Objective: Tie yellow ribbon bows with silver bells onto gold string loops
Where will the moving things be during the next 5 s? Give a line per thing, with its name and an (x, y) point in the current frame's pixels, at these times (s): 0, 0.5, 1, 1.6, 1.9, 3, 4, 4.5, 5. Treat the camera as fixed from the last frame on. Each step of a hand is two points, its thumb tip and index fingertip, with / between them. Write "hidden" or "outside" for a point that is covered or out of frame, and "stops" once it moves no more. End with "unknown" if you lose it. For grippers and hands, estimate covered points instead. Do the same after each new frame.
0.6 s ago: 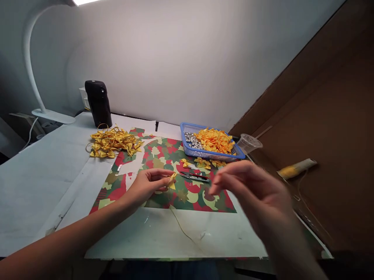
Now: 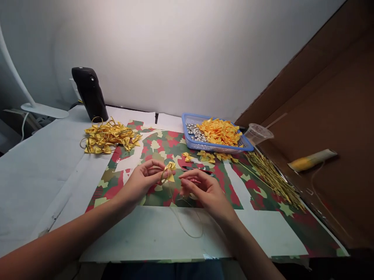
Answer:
yellow ribbon bow with gold loop and bell: (169, 171) (174, 170) (173, 169) (175, 169) (176, 170) (177, 170) (175, 171) (177, 172) (179, 175)
left hand: (174, 175)/(164, 172) (174, 172)/(172, 169) (176, 173)/(170, 170) (176, 173)/(167, 170) (175, 173)/(166, 170) (175, 173)/(168, 175) (173, 172)/(170, 170) (175, 174)/(171, 173) (177, 178)/(176, 176)
right hand: (182, 180)/(181, 181) (186, 175)/(188, 176) (184, 176)/(184, 174) (188, 178)/(184, 179) (188, 177)/(185, 179) (191, 179)/(189, 186) (193, 187)/(189, 190) (187, 182)/(184, 185) (180, 177)/(181, 184)

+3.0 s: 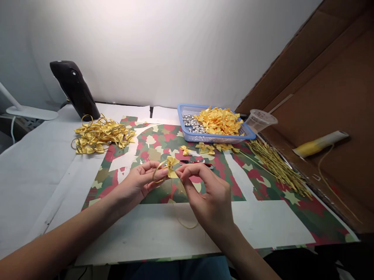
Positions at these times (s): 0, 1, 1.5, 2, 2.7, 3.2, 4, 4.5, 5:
left hand: (169, 171)/(161, 173) (166, 169)/(164, 167) (169, 171)/(165, 170) (171, 175)/(170, 173) (169, 174)/(169, 176) (169, 175)/(168, 174) stops
right hand: (186, 175)/(183, 183) (190, 182)/(186, 186) (182, 179)/(180, 182) (173, 175)/(175, 181) (172, 176)/(174, 182) stops

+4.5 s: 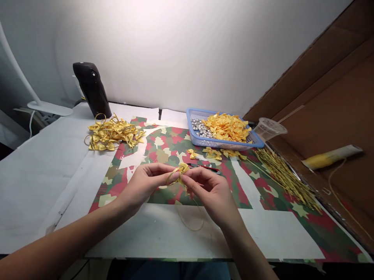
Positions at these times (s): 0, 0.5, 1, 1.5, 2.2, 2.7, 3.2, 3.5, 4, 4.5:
yellow ribbon bow with gold loop and bell: (182, 171) (182, 171) (182, 171) (181, 171) (177, 166) (175, 165) (177, 168) stops
needle with yellow thread: (180, 217) (180, 217) (180, 217) (181, 217) (182, 216) (181, 215) (184, 210) (185, 203) (187, 199) (188, 199)
left hand: (181, 173)/(180, 174) (180, 175)/(178, 173) (181, 176)/(179, 171) (180, 174)/(176, 170) (177, 169)/(171, 166) (175, 167)/(165, 164) (178, 171)/(169, 167) (178, 172)/(171, 171) (178, 171)/(169, 173) (180, 171)/(169, 173)
right hand: (182, 176)/(183, 182) (182, 176)/(183, 182) (182, 175)/(183, 180) (187, 171)/(187, 177) (202, 189)/(203, 194) (200, 195)/(202, 201) (195, 167)/(196, 171) (191, 173)/(189, 176) (196, 172)/(192, 177) (198, 171)/(194, 176)

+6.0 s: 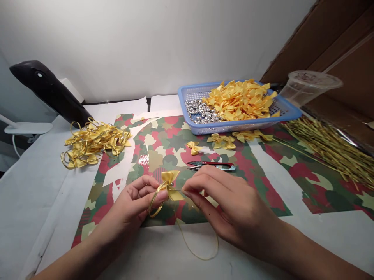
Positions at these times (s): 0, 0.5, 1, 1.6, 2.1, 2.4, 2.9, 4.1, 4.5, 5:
yellow ribbon bow with gold loop and bell: (169, 185) (169, 184) (168, 184) (167, 185) (166, 187) (163, 187) (164, 191) (165, 187) stops
needle with yellow thread: (184, 239) (185, 238) (184, 239) (184, 239) (182, 242) (180, 243) (179, 242) (178, 240) (177, 240) (174, 242)
left hand: (168, 189)/(156, 192) (168, 189)/(155, 192) (169, 188)/(157, 189) (167, 189)/(154, 190) (167, 194)/(154, 193) (162, 192)/(149, 192) (162, 198)/(151, 197) (164, 189)/(152, 189) (167, 191)/(149, 190) (166, 191)/(147, 191)
right hand: (195, 189)/(189, 199) (194, 187)/(188, 198) (194, 190)/(187, 203) (191, 190)/(185, 200) (186, 193)/(182, 201) (183, 194)/(181, 206) (183, 197)/(177, 206) (173, 192)/(175, 200) (170, 190)/(173, 198) (170, 191)/(175, 199)

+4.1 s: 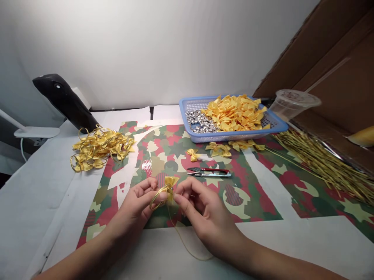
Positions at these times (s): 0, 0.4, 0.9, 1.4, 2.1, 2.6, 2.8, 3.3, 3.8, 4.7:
yellow ribbon bow with gold loop and bell: (169, 189) (169, 189) (168, 188) (169, 190) (170, 190) (169, 186) (169, 186) (170, 187) (171, 189) (170, 198)
left hand: (168, 191)/(157, 191) (171, 193)/(154, 192) (170, 192)/(152, 193) (170, 195)/(149, 197) (171, 194)/(149, 196) (170, 191)/(157, 189) (169, 191)/(158, 189) (170, 192)/(152, 194) (171, 192)/(152, 194) (170, 202)/(148, 201)
right hand: (176, 194)/(177, 202) (174, 192)/(176, 200) (174, 192)/(178, 200) (175, 194)/(178, 201) (172, 193)/(177, 200) (175, 194)/(178, 201) (175, 193)/(179, 202) (176, 194)/(178, 202) (177, 194)/(177, 200) (178, 194)/(185, 191)

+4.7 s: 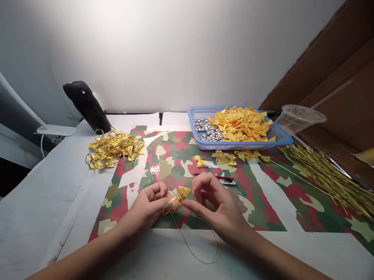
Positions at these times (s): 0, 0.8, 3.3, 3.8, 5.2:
yellow ribbon bow with gold loop and bell: (179, 198) (178, 207) (179, 192) (179, 199) (178, 197)
needle with yellow thread: (184, 238) (186, 242) hidden (193, 215) (193, 213)
left hand: (179, 201)/(159, 199) (181, 205)/(162, 209) (175, 198)/(163, 203) (181, 201)/(164, 202) (182, 198)/(177, 193)
right hand: (187, 195)/(194, 192) (186, 201)/(184, 210) unknown

